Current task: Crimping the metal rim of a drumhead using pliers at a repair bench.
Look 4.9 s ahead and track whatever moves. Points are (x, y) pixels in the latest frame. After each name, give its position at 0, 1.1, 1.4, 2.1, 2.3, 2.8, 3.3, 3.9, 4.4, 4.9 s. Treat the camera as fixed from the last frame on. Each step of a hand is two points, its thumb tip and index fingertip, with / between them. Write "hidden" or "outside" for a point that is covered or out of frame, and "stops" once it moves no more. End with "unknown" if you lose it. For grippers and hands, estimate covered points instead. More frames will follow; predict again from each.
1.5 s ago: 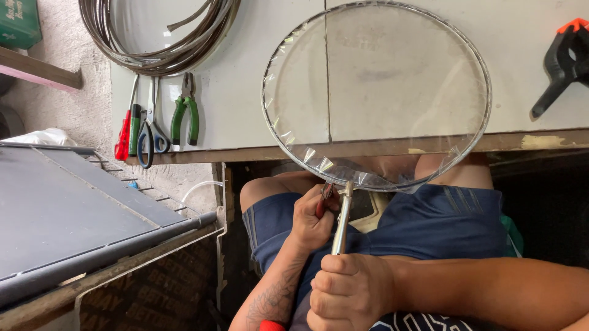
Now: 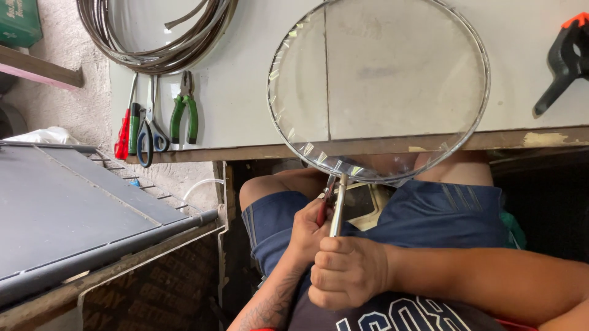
clear drumhead with metal rim: (378, 87) (375, 69) (378, 67) (378, 66) (378, 68) (378, 71) (376, 74) (375, 76) (379, 79) (381, 76)
red-handled pliers: (325, 200) (315, 184) (316, 185) (304, 183) (305, 180) (304, 180) (304, 184) (314, 187) stops
silver locking pliers: (338, 215) (354, 198) (353, 197) (351, 198) (352, 200) (353, 200) (351, 201) (351, 206) (351, 208) (346, 202)
left hand: (329, 216)/(325, 224) (315, 203)/(326, 197) (315, 205)/(317, 207) (306, 210)/(315, 202) (304, 206)/(315, 197) (300, 207)/(305, 207) (303, 210)/(308, 208) (313, 211)/(325, 203) (317, 204)/(321, 184) (314, 207)/(321, 201)
right hand: (317, 283)/(317, 286) (338, 256)/(344, 258) (339, 255)/(341, 255) (338, 267)/(339, 258) (338, 268)/(339, 261) (339, 264)/(336, 261) (336, 263)/(336, 258) (331, 281)/(337, 271) (332, 276)/(337, 276) (329, 275)/(330, 265)

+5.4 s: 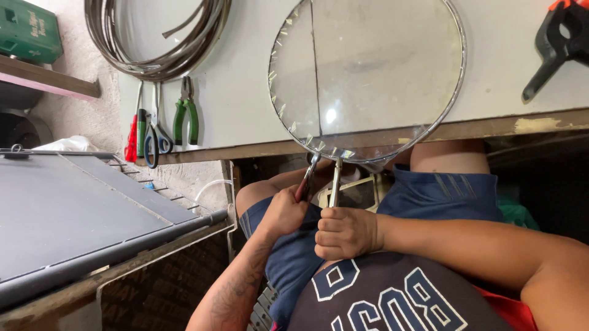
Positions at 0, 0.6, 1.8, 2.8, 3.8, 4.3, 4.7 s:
clear drumhead with metal rim: (366, 67) (365, 66) (365, 72) (359, 75) (362, 74) (367, 78) (365, 79)
red-handled pliers: (307, 179) (312, 183) (304, 178) (309, 184) (309, 182) (291, 178) (303, 181)
silver locking pliers: (334, 192) (333, 192) (338, 198) (339, 204) (341, 202) (358, 210) (356, 210)
left hand: (305, 204)/(307, 203) (309, 207)/(308, 207) (307, 195)/(317, 179) (312, 200)/(317, 197) (310, 198)/(321, 178) (294, 197)/(299, 194) (306, 199)/(314, 188)
right hand: (318, 251)/(322, 247) (318, 248)/(321, 246) (320, 271)/(327, 262) (323, 272)/(326, 275) (324, 271)/(332, 274) (350, 285)/(356, 289) (347, 287)/(351, 291)

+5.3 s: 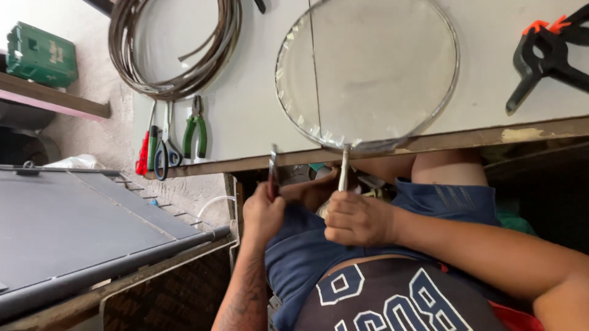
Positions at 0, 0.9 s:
red-handled pliers: (272, 176) (254, 133)
left hand: (282, 200)/(276, 194) (353, 195)/(359, 187)
right hand: (331, 235)/(326, 233) (345, 252)/(336, 232)

